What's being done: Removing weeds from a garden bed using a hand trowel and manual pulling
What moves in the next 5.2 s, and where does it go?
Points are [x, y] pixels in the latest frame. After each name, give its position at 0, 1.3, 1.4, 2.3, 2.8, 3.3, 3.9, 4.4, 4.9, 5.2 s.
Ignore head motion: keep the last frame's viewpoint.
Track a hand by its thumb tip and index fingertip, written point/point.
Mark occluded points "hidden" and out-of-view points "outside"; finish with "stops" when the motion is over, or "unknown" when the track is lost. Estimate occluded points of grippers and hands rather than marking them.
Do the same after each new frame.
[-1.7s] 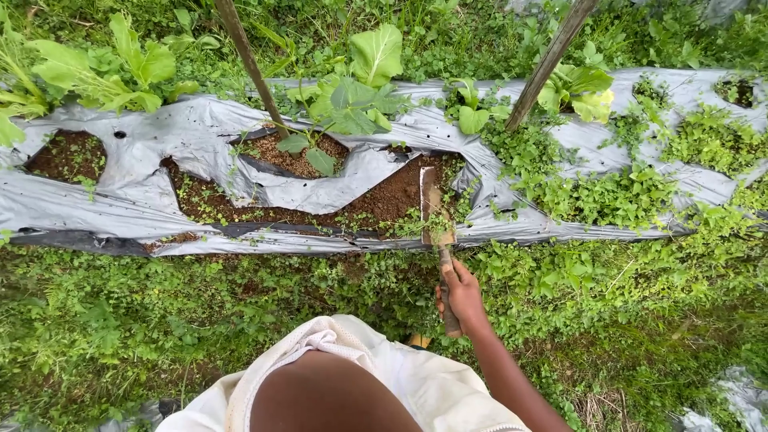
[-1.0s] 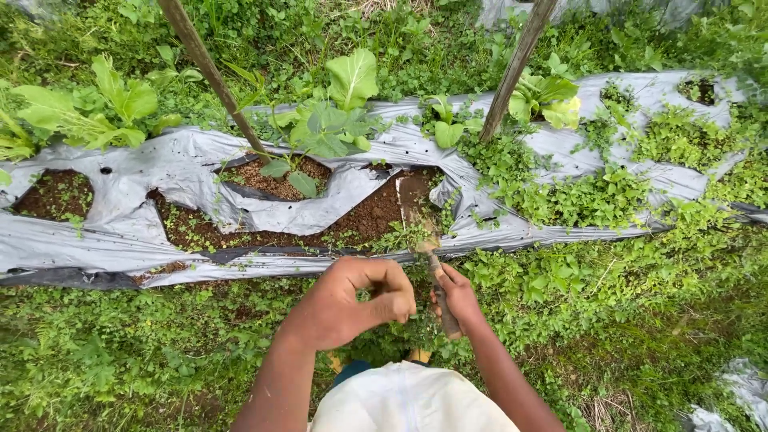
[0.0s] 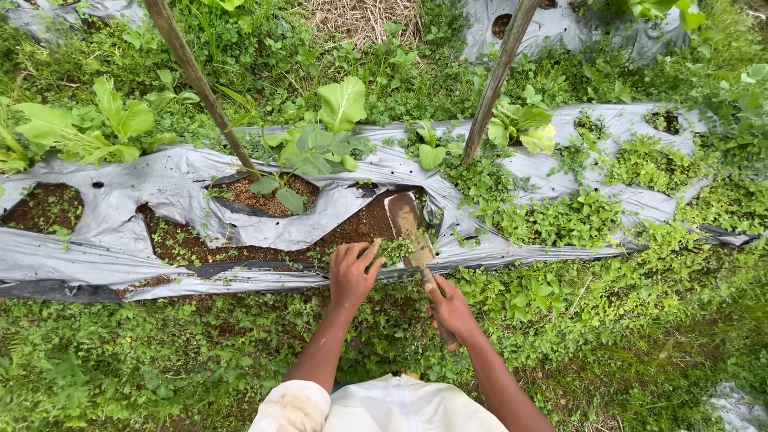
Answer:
flat metal hand trowel: [419, 256] [412, 275] [443, 270] [530, 328] [537, 376] [532, 332] [587, 284] [572, 288] [575, 279] [556, 286]
pinch of tiny weed seedlings: hidden hidden hidden [397, 212] [413, 212] [375, 250] [302, 315] hidden hidden hidden
leafy green weed clump: hidden hidden hidden hidden hidden hidden hidden [537, 218] [537, 218] [514, 224]
left hand: [381, 257]/[377, 241] [343, 267]/[321, 250] [367, 266]/[350, 245] [393, 217]/[392, 205] [409, 214]/[411, 210] [378, 252]/[373, 249] [305, 329]/[301, 326] [451, 288]/[435, 274] [528, 236]/[522, 208] [499, 237]/[502, 228]
right hand: [429, 286]/[432, 277] [438, 310]/[435, 297] [459, 310]/[458, 294] [529, 361]/[534, 353] [530, 409]/[537, 403] [533, 366]/[535, 357] [581, 311]/[578, 298] [601, 322]/[590, 309] [601, 310]/[590, 299] [583, 315]/[574, 302]

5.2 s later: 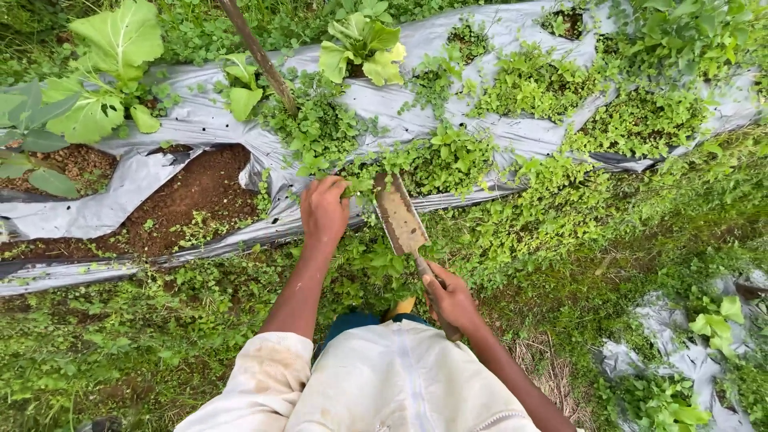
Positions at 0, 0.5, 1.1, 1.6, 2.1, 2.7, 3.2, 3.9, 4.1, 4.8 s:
flat metal hand trowel: [412, 244] [398, 242] [402, 246] [464, 231] [551, 74] [537, 69] stops
leafy green weed clump: [358, 180] [350, 183] [348, 181] [353, 201] [357, 182] [354, 177] [393, 161] [368, 179] [292, 248] hidden
handful of leafy weeds with roots: hidden hidden hidden hidden hidden [454, 142] [454, 142] [448, 137] [443, 140] [404, 177]
left hand: [345, 195]/[347, 185] [343, 197]/[337, 191] [339, 201]/[336, 192] [346, 221]/[343, 214] [362, 200]/[351, 183] [362, 194]/[358, 190] [408, 185]/[382, 159] [384, 199]/[362, 189] [314, 257]/[294, 252] [240, 307]/[216, 308]
right hand: [432, 275]/[433, 258] [408, 273]/[414, 260] [425, 274]/[426, 262] [494, 264]/[486, 249] [546, 106]/[554, 94] [462, 163]/[474, 127] [463, 170]/[453, 161] [422, 181]/[444, 160] [432, 175]/[441, 172] [392, 194]/[416, 177]

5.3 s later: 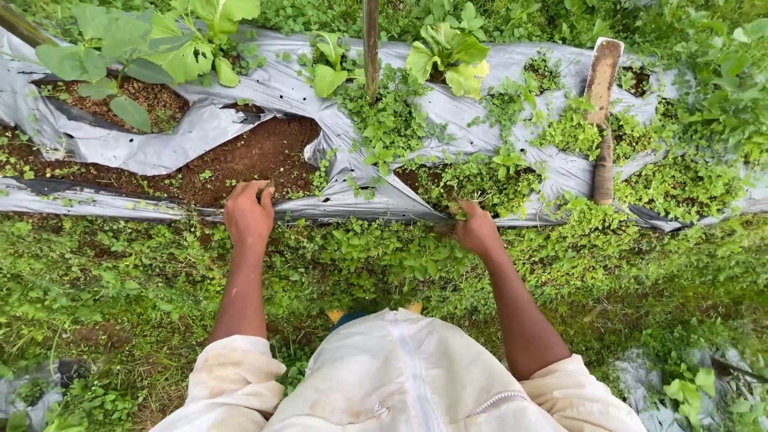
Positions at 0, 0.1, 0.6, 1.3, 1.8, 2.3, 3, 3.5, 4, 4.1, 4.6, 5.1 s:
handful of leafy weeds with roots: [456, 212] [463, 213] [490, 170] [477, 189] [436, 171] [509, 162] [517, 161] [500, 170] [482, 176] [474, 184] [489, 177] [469, 187]
left hand: [268, 190]/[264, 184] [265, 188]/[260, 185] [240, 288]/[240, 294] [312, 154]/[269, 163] [305, 150]/[278, 150] [309, 153]/[290, 148] [309, 157]/[292, 150] [309, 158]/[294, 150] stops
right hand: [459, 228]/[459, 209] [459, 220]/[463, 213] [475, 171]/[482, 183] [471, 196]/[472, 194] [417, 198]/[420, 187] [487, 176]/[511, 180] [493, 181]/[514, 178] [493, 184]/[489, 181] [468, 193]/[484, 196] [474, 202]/[477, 203] [464, 192]/[485, 207] [461, 208]/[462, 206]

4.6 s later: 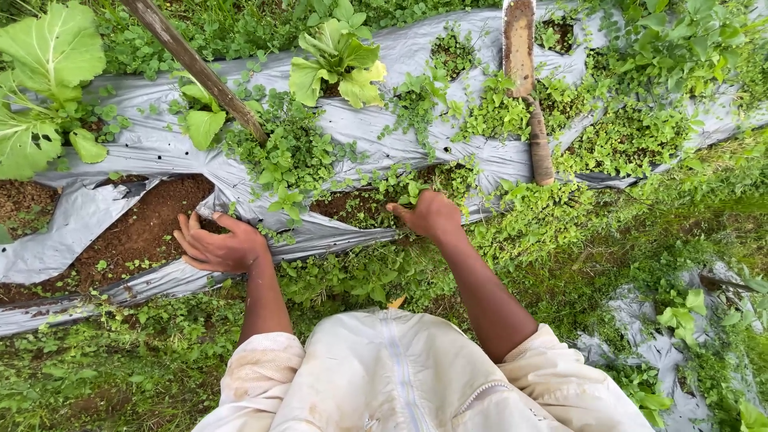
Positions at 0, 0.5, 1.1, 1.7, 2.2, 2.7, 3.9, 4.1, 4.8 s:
handful of leafy weeds with roots: [410, 192] [392, 208] [367, 218] [438, 204] [419, 214] [428, 192] [443, 193] [425, 198] [426, 187]
right hand: [392, 210]/[421, 216] [393, 227]/[396, 221] [374, 235]/[382, 234] [449, 226]/[455, 203] [428, 228]/[430, 236] [446, 206]/[444, 196] [416, 221]/[424, 210] [412, 216]/[427, 198] [403, 209]/[412, 208]

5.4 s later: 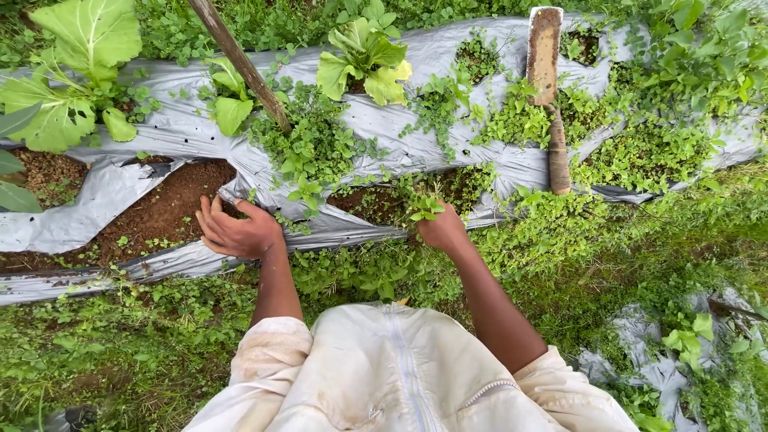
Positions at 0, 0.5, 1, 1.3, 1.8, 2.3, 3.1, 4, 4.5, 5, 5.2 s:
handful of leafy weeds with roots: [424, 206] [406, 206] [434, 200] [412, 203] [502, 192] [480, 196] [470, 184] [544, 309] hidden hidden hidden
right hand: [419, 214]/[422, 225] [400, 224]/[417, 222] [427, 216]/[436, 217] [407, 222]/[422, 208] [475, 195]/[513, 193] [476, 222]/[476, 219] [451, 199]/[461, 209] [525, 311]/[533, 323] [460, 222]/[474, 219] [451, 214]/[464, 218] [417, 209]/[424, 216]

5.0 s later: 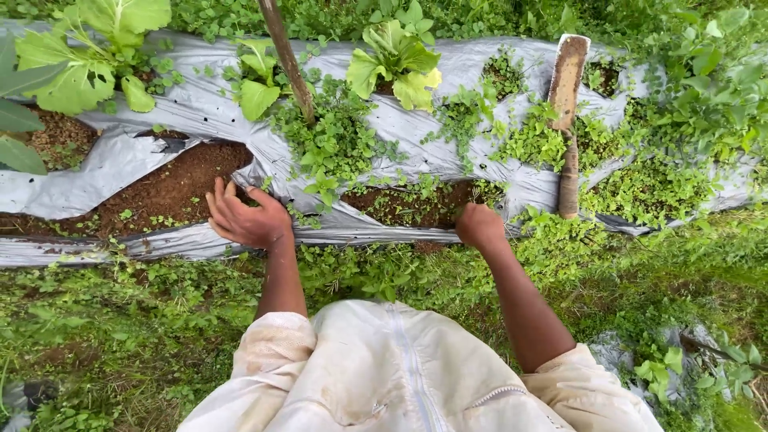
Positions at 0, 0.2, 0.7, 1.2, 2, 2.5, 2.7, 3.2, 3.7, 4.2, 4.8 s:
bunch of clover-like weeds: [330, 134] [330, 134] [324, 130] [316, 140] [313, 136] [308, 136] [309, 135] [348, 142] [332, 151] [360, 135] [371, 131]
right hand: [457, 224]/[469, 229] [430, 216]/[434, 223] [325, 155]/[340, 115] [324, 126]/[334, 134] [321, 150]/[328, 130] [307, 162]/[299, 109] [307, 156]/[303, 126] [341, 132]/[339, 146] [327, 174]/[327, 152] [357, 132]/[380, 127] [352, 155]/[384, 122]

